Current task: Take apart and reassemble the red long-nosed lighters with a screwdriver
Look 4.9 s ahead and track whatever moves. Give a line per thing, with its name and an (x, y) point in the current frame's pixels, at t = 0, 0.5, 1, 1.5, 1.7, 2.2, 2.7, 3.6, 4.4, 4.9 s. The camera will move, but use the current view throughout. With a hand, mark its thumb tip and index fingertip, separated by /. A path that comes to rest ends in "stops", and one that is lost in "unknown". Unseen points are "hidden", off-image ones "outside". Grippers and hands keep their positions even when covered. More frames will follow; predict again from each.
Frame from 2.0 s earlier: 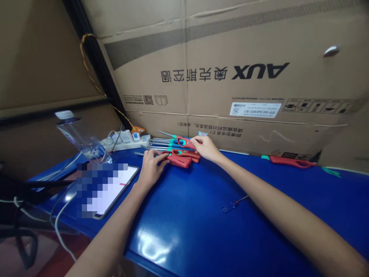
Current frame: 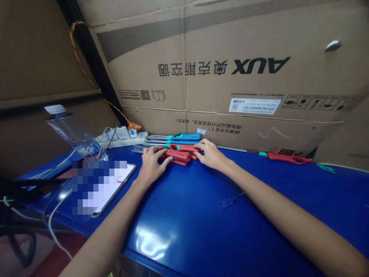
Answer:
right hand: (195, 152)/(192, 149) (196, 151)/(193, 150) (195, 158)/(195, 156) (186, 164)/(187, 160) (186, 164)/(187, 160) (186, 163)/(187, 158) (196, 156)/(196, 151) (189, 167)/(193, 163) (183, 170)/(182, 169) (195, 153)/(194, 152)

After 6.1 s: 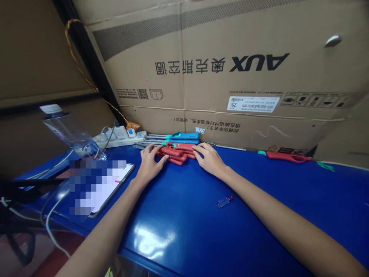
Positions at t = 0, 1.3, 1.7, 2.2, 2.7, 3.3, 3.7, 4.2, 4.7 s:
red lighter casing half: (287, 155) (287, 155) (290, 155) (253, 178) (243, 182) (244, 187) (243, 188) (242, 187) (240, 187)
red lighter casing half: (287, 158) (287, 158) (290, 158) (255, 181) (245, 186) (248, 190) stops
left hand: (166, 155)/(163, 147) (192, 174)/(190, 164) (243, 190)/(241, 193) (238, 194)/(239, 170) (228, 188)/(231, 179) (233, 196)/(231, 188) (231, 196)/(229, 190) (232, 197)/(231, 185) (236, 195)/(229, 188)
right hand: (195, 151)/(191, 148) (244, 158)/(239, 156) (285, 160)/(288, 154) (266, 182)/(254, 179) (259, 192)/(254, 178) (258, 194)/(246, 184) (266, 193)/(254, 189) (263, 193)/(257, 187) (252, 202)/(251, 192)

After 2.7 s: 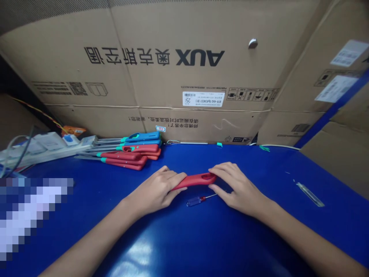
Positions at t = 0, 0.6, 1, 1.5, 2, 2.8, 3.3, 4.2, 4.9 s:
red lighter casing half: (194, 179) (195, 184) (195, 185) (192, 185) (190, 185) (180, 178) (179, 177) (181, 184) (175, 175)
red lighter casing half: (194, 183) (196, 187) (196, 189) (193, 190) (191, 189) (182, 181) (181, 179) (182, 186) (182, 188)
small clear-handled screwdriver: (202, 199) (202, 199) (202, 199) (202, 199) (202, 199) (201, 199) (227, 164) (227, 177) (223, 183)
left hand: (185, 188)/(189, 177) (191, 194)/(191, 185) (189, 194)/(189, 188) (190, 195)/(190, 183) (192, 193)/(188, 187) (182, 180)/(179, 181) (184, 182)/(181, 185) (186, 188)/(183, 189) (181, 175)/(182, 183)
right hand: (213, 184)/(208, 172) (210, 187)/(200, 180) (218, 184)/(207, 183) (215, 185)/(208, 181) (205, 197)/(204, 187) (206, 200)/(201, 201) (228, 167)/(230, 163) (224, 181)/(224, 176) (223, 185)/(225, 186)

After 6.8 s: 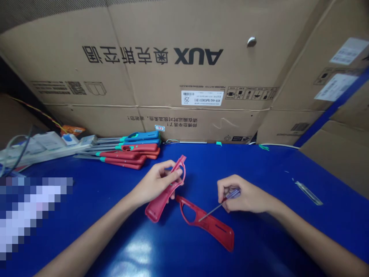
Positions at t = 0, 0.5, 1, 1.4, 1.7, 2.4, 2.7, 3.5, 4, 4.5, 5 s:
red lighter casing half: (165, 192) (181, 199) (185, 184) (187, 183) (190, 184) (193, 186) stops
red lighter casing half: (206, 222) (202, 224) (203, 190) (201, 203) (198, 194) (198, 200) stops
small clear-handled screwdriver: (223, 202) (222, 206) (220, 188) (221, 194) (221, 188) (218, 194) (220, 194) (227, 191) (231, 187) (230, 188) (227, 191)
left hand: (186, 171)/(179, 177) (190, 184)/(193, 188) (189, 194)/(187, 187) (188, 199)/(193, 186) (187, 199)/(194, 188) (189, 200)/(195, 190) (188, 200)/(194, 191) (190, 201)/(197, 190) stops
right hand: (227, 208)/(224, 205) (225, 210)/(225, 209) (221, 193)/(222, 193) (218, 198)/(221, 197) (220, 195)/(223, 194) (216, 199)/(222, 197) (217, 198)/(223, 199) (229, 190)/(234, 193) (231, 188)/(238, 192) (229, 190)/(233, 193) (226, 195)/(232, 198)

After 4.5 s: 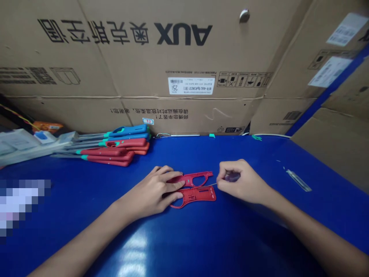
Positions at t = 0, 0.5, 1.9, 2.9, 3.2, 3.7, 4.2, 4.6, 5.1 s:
small clear-handled screwdriver: (221, 181) (218, 185) (230, 151) (215, 139) (212, 137) (224, 137) (221, 144) (218, 142) (223, 138)
metal lighter nozzle tube with wires: (183, 135) (183, 135) (183, 135) (183, 135) (183, 135) (183, 135) (182, 141) (180, 138) (181, 127)
right hand: (220, 183)/(224, 186) (217, 188)/(223, 191) (227, 153)/(229, 151) unknown

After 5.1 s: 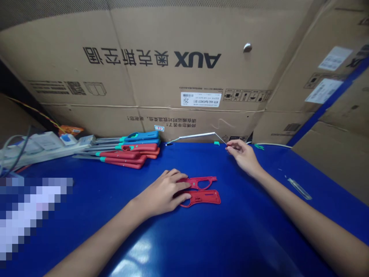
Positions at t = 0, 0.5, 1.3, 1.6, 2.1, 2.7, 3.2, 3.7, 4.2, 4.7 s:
small clear-handled screwdriver: (228, 145) (237, 148) (219, 166) (226, 165) (277, 150) (251, 159) (235, 162) stops
metal lighter nozzle tube with wires: (195, 135) (214, 128) (161, 166) (177, 180) (183, 172) (183, 171) (183, 173) (183, 171) (186, 170) (184, 175)
green plastic trigger piece: (259, 147) (259, 147) (259, 147) (259, 147) (259, 147) (232, 155) (228, 203) (228, 203) (224, 190) (229, 172)
left hand: (189, 195)/(193, 186) (186, 182)/(191, 174) (172, 166)/(180, 151) (177, 172)/(185, 161) (180, 173)/(185, 163) (180, 173)/(182, 165) (177, 174)/(179, 168) (178, 174)/(178, 173) (179, 175)/(183, 171) (178, 178)/(181, 176)
right hand: (225, 147)/(227, 145) (237, 152)/(237, 148) (219, 168)/(217, 167) (224, 167)/(222, 166) (274, 152)/(270, 151) (250, 158)/(248, 158) (234, 166)/(231, 165) (225, 227)/(230, 204) (229, 194)/(227, 197) (226, 174)/(223, 173)

